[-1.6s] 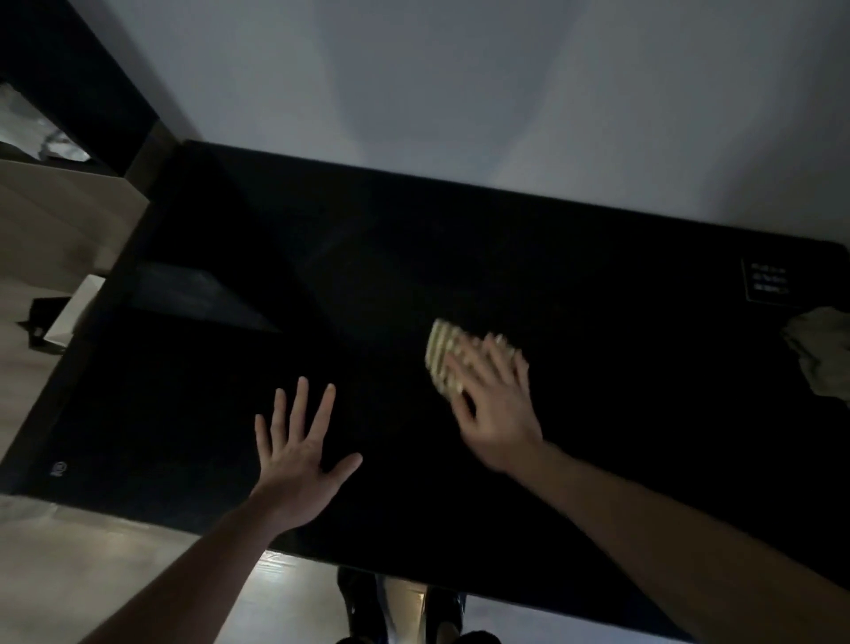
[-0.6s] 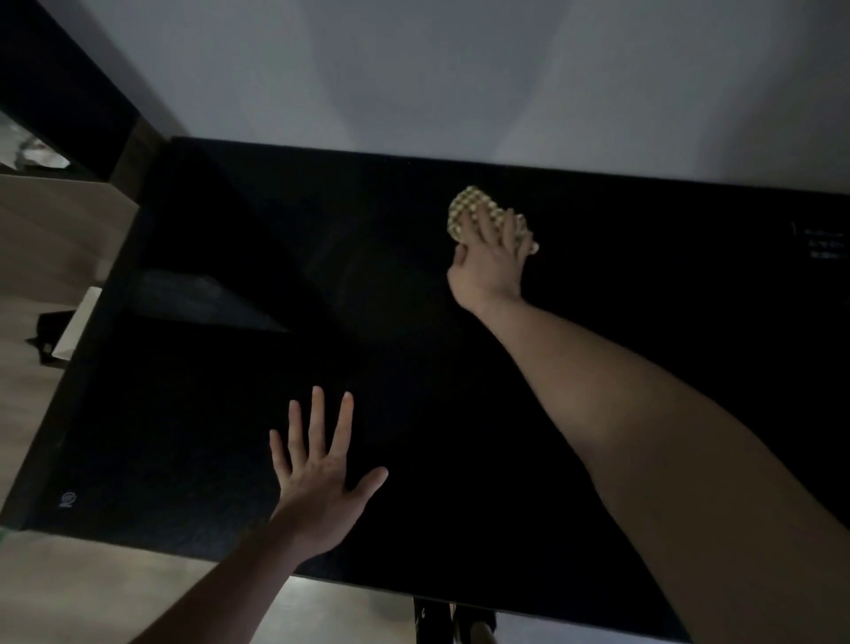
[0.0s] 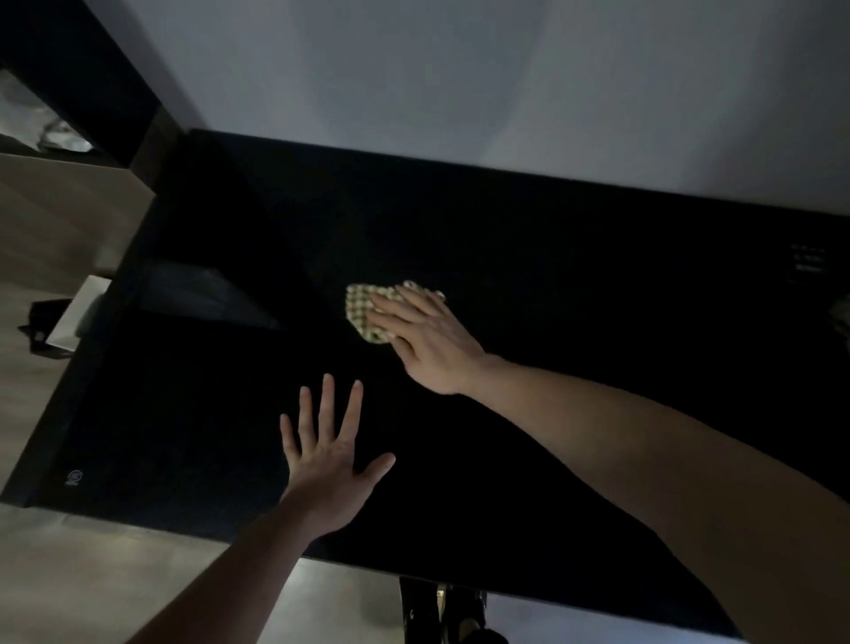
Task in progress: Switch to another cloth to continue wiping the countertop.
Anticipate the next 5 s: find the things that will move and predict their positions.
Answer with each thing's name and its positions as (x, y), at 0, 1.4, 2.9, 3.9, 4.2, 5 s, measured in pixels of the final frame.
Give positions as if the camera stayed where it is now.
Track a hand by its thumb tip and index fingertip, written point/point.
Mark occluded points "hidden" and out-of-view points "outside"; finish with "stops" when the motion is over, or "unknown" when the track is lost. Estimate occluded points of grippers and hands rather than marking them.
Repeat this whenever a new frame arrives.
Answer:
yellow checkered cloth: (388, 309) (475, 282) (620, 400) (576, 297) (623, 499) (693, 306)
left hand: (393, 449)/(355, 380) (390, 454)/(357, 382) (554, 458)/(503, 368) stops
right hand: (394, 337)/(370, 312) (474, 307)/(452, 283) (622, 444)/(600, 399) (578, 324)/(559, 291) (645, 523)/(610, 494) (673, 336)/(670, 299)

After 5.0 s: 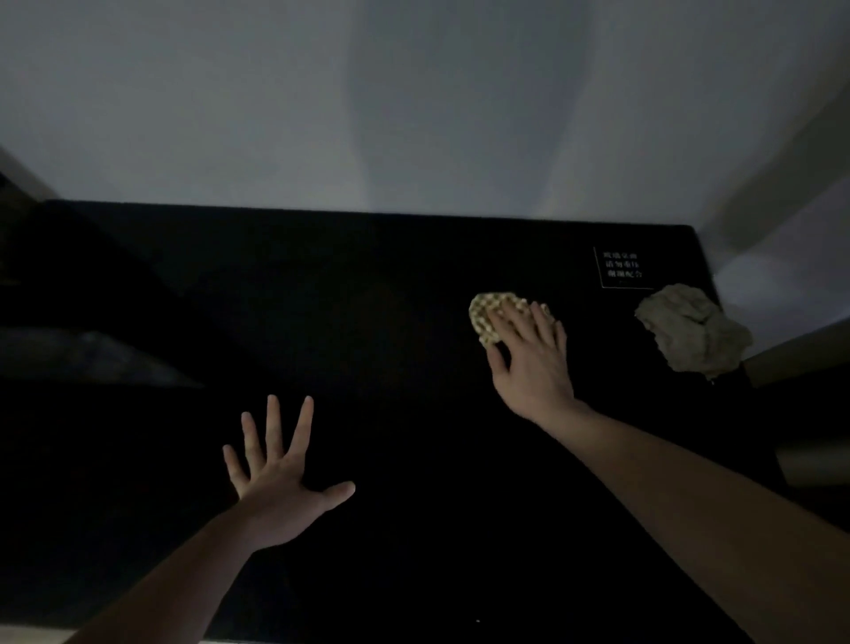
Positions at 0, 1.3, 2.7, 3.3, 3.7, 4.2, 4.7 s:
yellow checkered cloth: (509, 319) (561, 522) outside (613, 362) outside (502, 366) (704, 611)
left hand: (357, 487)/(310, 398) (360, 484)/(311, 397) (384, 495)/(363, 421) (503, 494)/(449, 425) (503, 497)/(449, 424) (490, 511)/(450, 423) (495, 510)/(453, 420)
right hand: (492, 349)/(491, 314) (587, 547)/(553, 505) outside (629, 383)/(611, 349) outside/(691, 616) (513, 383)/(490, 352) (711, 600)/(672, 601)

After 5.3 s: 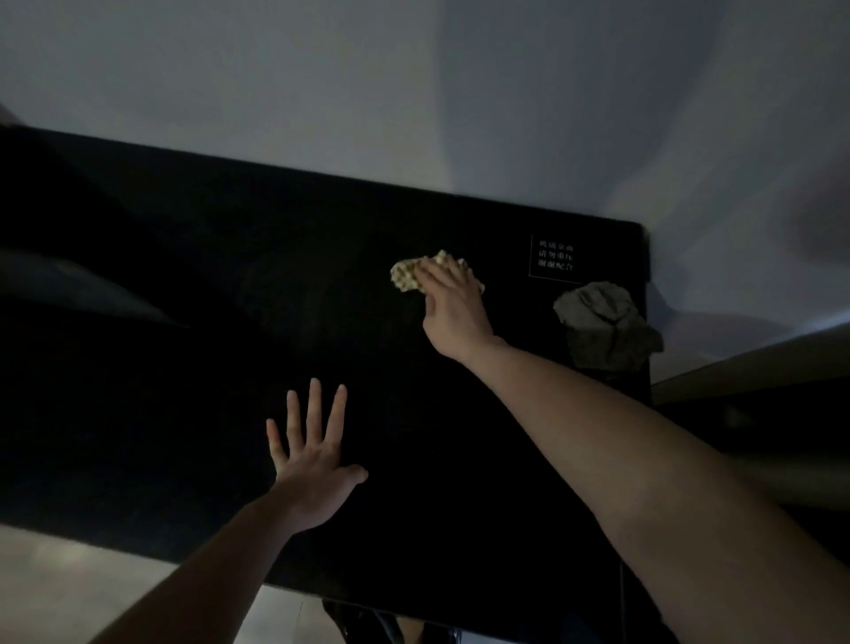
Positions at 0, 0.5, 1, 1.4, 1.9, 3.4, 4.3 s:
yellow checkered cloth: (428, 272) (525, 521) (480, 327) (357, 251) (291, 256) (483, 373) (519, 348)
left hand: (364, 472)/(342, 387) (366, 472)/(344, 385) (363, 470)/(340, 384) (361, 470)/(340, 385) (365, 464)/(341, 383) (368, 472)/(342, 387) (404, 436)/(374, 358)
right hand: (432, 295)/(418, 262) (541, 527)/(506, 512) (511, 348)/(484, 318) (361, 279)/(341, 243) (318, 274)/(278, 250) (499, 410)/(481, 369) (530, 371)/(520, 332)

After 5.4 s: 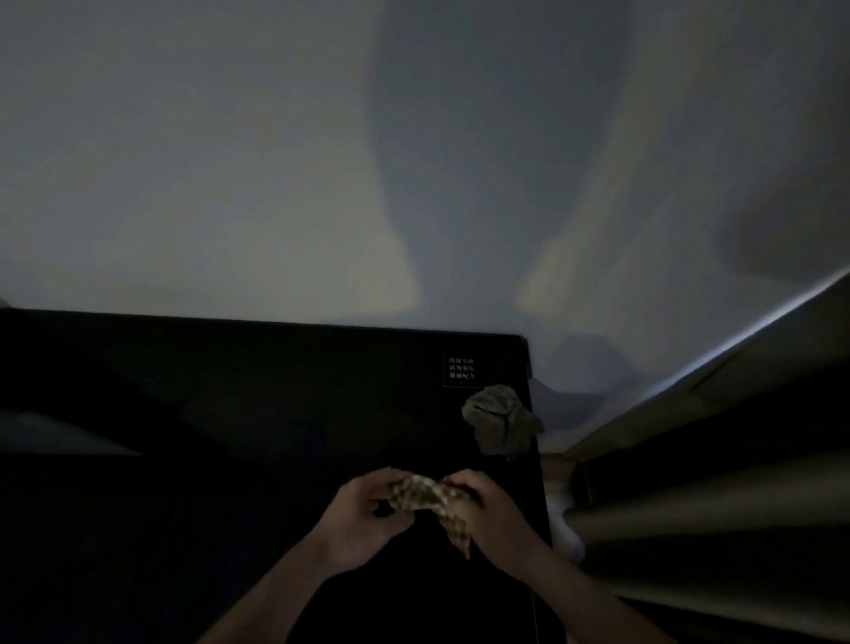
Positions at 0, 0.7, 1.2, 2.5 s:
yellow checkered cloth: (433, 502) (490, 435) (486, 386) (483, 344)
left hand: (412, 515)/(418, 485) (470, 423)/(472, 412) (466, 367)/(467, 370) (454, 442)/(464, 404)
right hand: (446, 490)/(437, 491) (513, 415)/(508, 418) (511, 373)/(504, 366) (505, 438)/(499, 402)

